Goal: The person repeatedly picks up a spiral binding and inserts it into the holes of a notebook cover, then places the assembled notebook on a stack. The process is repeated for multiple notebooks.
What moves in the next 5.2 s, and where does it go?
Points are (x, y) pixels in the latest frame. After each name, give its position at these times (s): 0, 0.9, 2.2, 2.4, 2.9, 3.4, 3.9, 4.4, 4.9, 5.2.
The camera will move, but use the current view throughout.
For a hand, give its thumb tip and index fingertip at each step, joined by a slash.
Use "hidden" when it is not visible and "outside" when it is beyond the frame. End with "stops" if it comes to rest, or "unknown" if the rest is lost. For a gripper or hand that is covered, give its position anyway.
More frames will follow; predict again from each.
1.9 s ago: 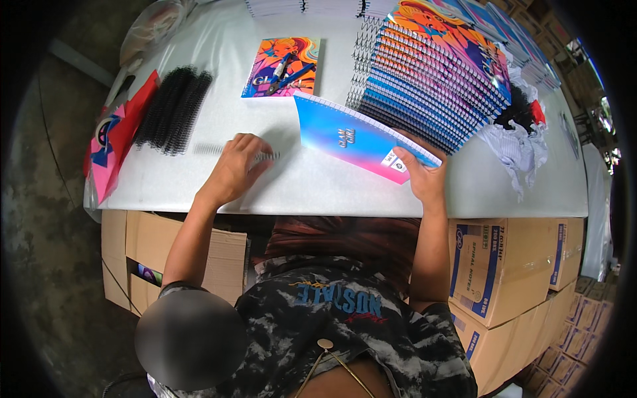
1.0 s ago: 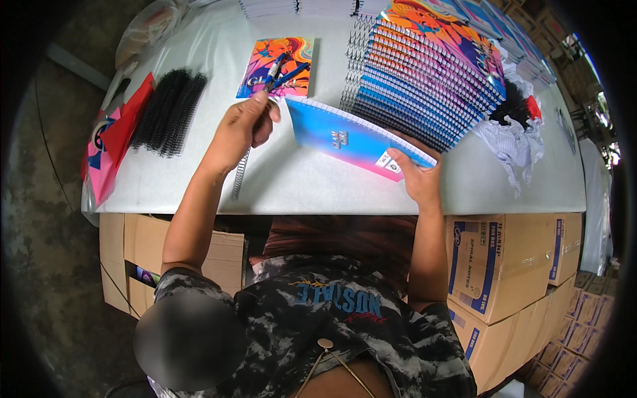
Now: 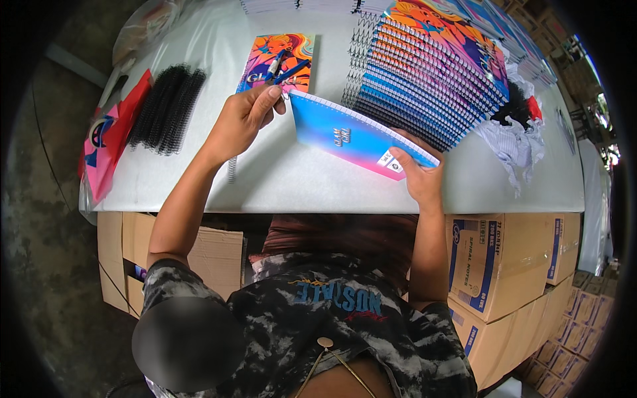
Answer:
colorful Glam Girl notebook: (356, 137) (345, 152) (327, 174) (315, 181) (312, 154) (285, 144) (307, 144) (269, 143) (249, 118) (249, 179)
black spiral coil: (239, 134) (263, 104) (245, 115) (248, 138) (271, 117) (273, 127) (296, 120) (265, 129) (257, 97) (275, 138)
left hand: (277, 89)/(277, 115) (313, 133)/(289, 68) (315, 209)/(285, 142) (293, 172)/(227, 94) (315, 238)/(329, 187) (341, 216)/(322, 138) (355, 221)/(331, 138) (345, 214)/(325, 125) (286, 209)/(249, 126) (216, 149)/(223, 134)
right hand: (391, 150)/(391, 131) (378, 165)/(373, 146) (344, 184)/(337, 168) (342, 180)/(327, 167) (345, 166)/(337, 148) (329, 175)/(323, 152) (327, 166)/(333, 135) (290, 190)/(292, 142) (240, 203)/(245, 114) (235, 147)/(242, 131)

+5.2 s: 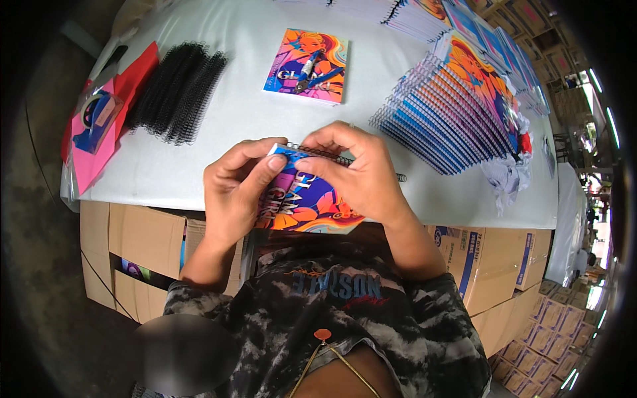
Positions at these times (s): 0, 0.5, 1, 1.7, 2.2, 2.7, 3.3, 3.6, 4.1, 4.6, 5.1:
colorful Glam Girl notebook: (311, 196) (303, 181) (423, 130) (574, 131) (480, 74) (482, 85) stops
black spiral coil: (343, 161) (343, 157) (464, 189) (498, 95) (504, 58) (503, 71) (502, 70) hidden hidden hidden hidden
colorful Glam Girl notebook: (307, 66) (307, 66) (307, 66) (307, 66) (307, 66) (307, 66) (307, 66) (307, 66) (307, 66) (323, 168) (361, 149)
left hand: (276, 160)/(281, 143) (308, 146)/(313, 136) (375, 88)/(354, 38) unknown
right hand: (302, 163)/(305, 145) (322, 157)/(326, 147) (487, 160)/(510, 144) (583, 166)/(596, 177) (506, 122)/(520, 114) (508, 134)/(506, 134) (503, 130)/(506, 135) (508, 159)/(513, 158) (410, 181)/(413, 172) (348, 191)/(372, 150) (395, 166)/(397, 154)

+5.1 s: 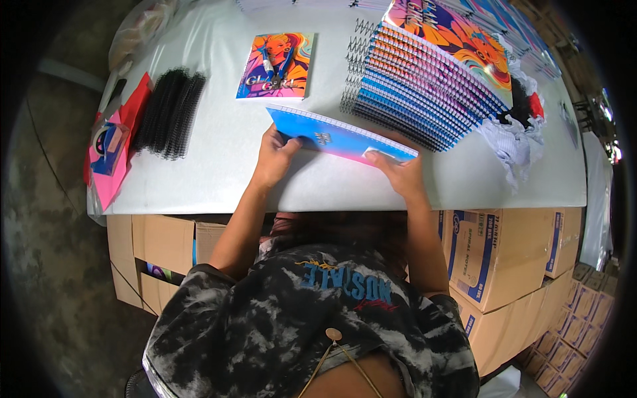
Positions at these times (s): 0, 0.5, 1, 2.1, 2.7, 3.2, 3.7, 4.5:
colorful Glam Girl notebook: (338, 137) (343, 134) (344, 128) (342, 140) (331, 157) (339, 158) (328, 168) (320, 143)
black spiral coil: hidden (193, 115) (234, 131) (235, 103) (231, 97) (256, 102) (261, 112) (286, 109)
left hand: (300, 139)/(303, 124) (208, 105)/(196, 102) (267, 99)/(269, 110) (277, 108)/(282, 89) (277, 154)/(243, 99) (311, 192)/(297, 131) (327, 168)/(295, 89) (335, 208)/(331, 137)
right hand: (368, 150)/(369, 137) (376, 145)/(375, 130) (379, 139)/(380, 121) (373, 153)/(368, 137) (360, 170)/(350, 153) (357, 165)/(348, 150) (344, 169)/(341, 146) (341, 166)/(337, 142)

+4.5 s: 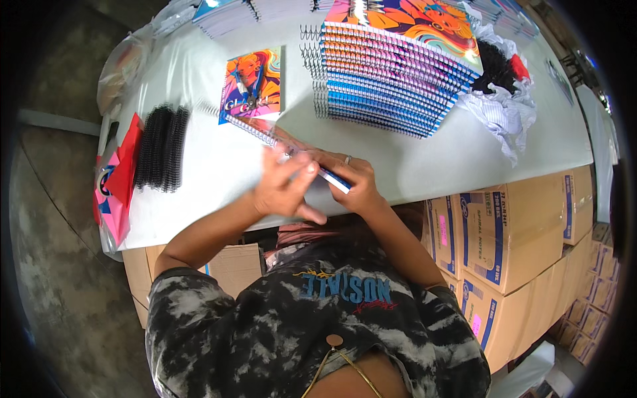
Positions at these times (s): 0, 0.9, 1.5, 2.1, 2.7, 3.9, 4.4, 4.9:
colorful Glam Girl notebook: (294, 154) (290, 140) (273, 157) (237, 154) (228, 161) (284, 134) (288, 135) (294, 140)
black spiral coil: (254, 129) (277, 124) (284, 110) (251, 104) (250, 112) (272, 94) (264, 94) (267, 102)
left hand: (321, 214)/(299, 147) (328, 222)/(317, 154) (232, 189)/(232, 151) (191, 147)/(196, 130) (204, 149)/(200, 138) (308, 80)/(299, 70) (303, 69)/(304, 82) (309, 77)/(305, 85)
right hand: (322, 172)/(310, 150) (314, 169)/(309, 141) (248, 231)/(237, 135) (206, 134)/(204, 123) (216, 145)/(208, 132) (309, 92)/(312, 78) (319, 148)/(317, 133) (322, 151)/(319, 137)

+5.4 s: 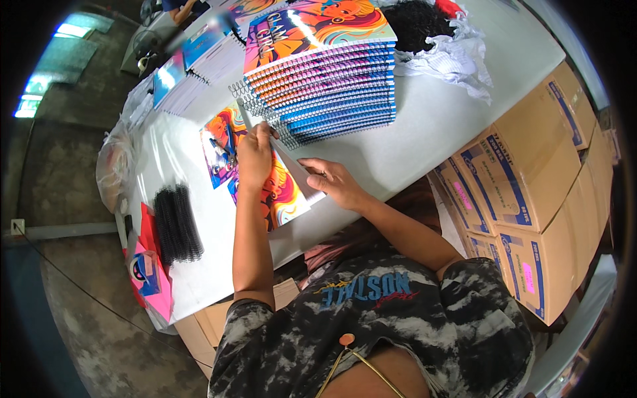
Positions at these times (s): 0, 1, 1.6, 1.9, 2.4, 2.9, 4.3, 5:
colorful Glam Girl notebook: (279, 181) outside (304, 24) (306, 28) stops
black spiral coil: (249, 164) (250, 42) (312, 49) (312, 55) stops
left hand: (264, 124)/(273, 137) (224, 8)/(231, 15) (231, 62)/(243, 73) (226, 57)/(242, 73) (227, 62)/(243, 76) (228, 144)/(220, 124) (236, 154)/(236, 145) (245, 153)/(237, 148)
right hand: (303, 183)/(296, 170) (414, 0)/outside (390, 20)/(388, 14) (383, 31)/(386, 25) (386, 21)/(386, 16) (416, 81)/(422, 62) (340, 177)/(333, 170) (340, 176)/(333, 169)

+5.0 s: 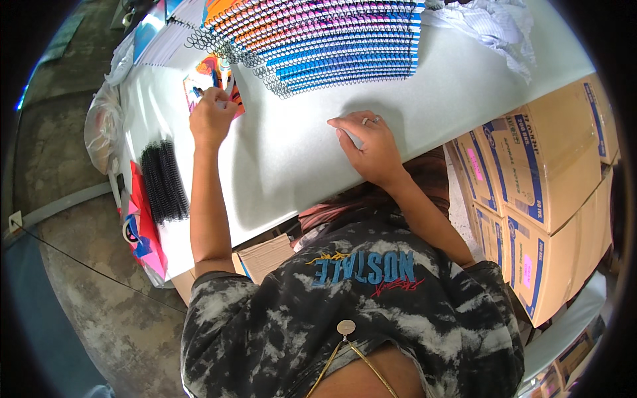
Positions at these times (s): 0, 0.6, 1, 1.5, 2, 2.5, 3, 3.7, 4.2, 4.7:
colorful Glam Girl notebook: (214, 88) (197, 128) (261, 164) (250, 156) (259, 148) (259, 142) (263, 149) (261, 156) (264, 157) (271, 162)
black spiral coil: hidden hidden hidden hidden (177, 178) (191, 193) (184, 198) (174, 191) (172, 185) (176, 157)
left hand: (234, 102)/(225, 96) (235, 179)/(206, 178) (249, 177)/(244, 165) (174, 159)/(165, 164) (178, 153)/(173, 164) (187, 154)/(202, 158) (191, 163)/(194, 158) (197, 157)/(185, 144) (201, 165)/(189, 151) (267, 187)/(213, 159)
right hand: (342, 133)/(334, 124) (226, 124)/(225, 121) (292, 155)/(273, 139) (295, 143)/(281, 126) (308, 131)/(295, 115) (308, 119)/(296, 105) (314, 129)/(302, 115) (308, 141)/(294, 128) (314, 144)/(292, 133) (313, 155)/(294, 142)

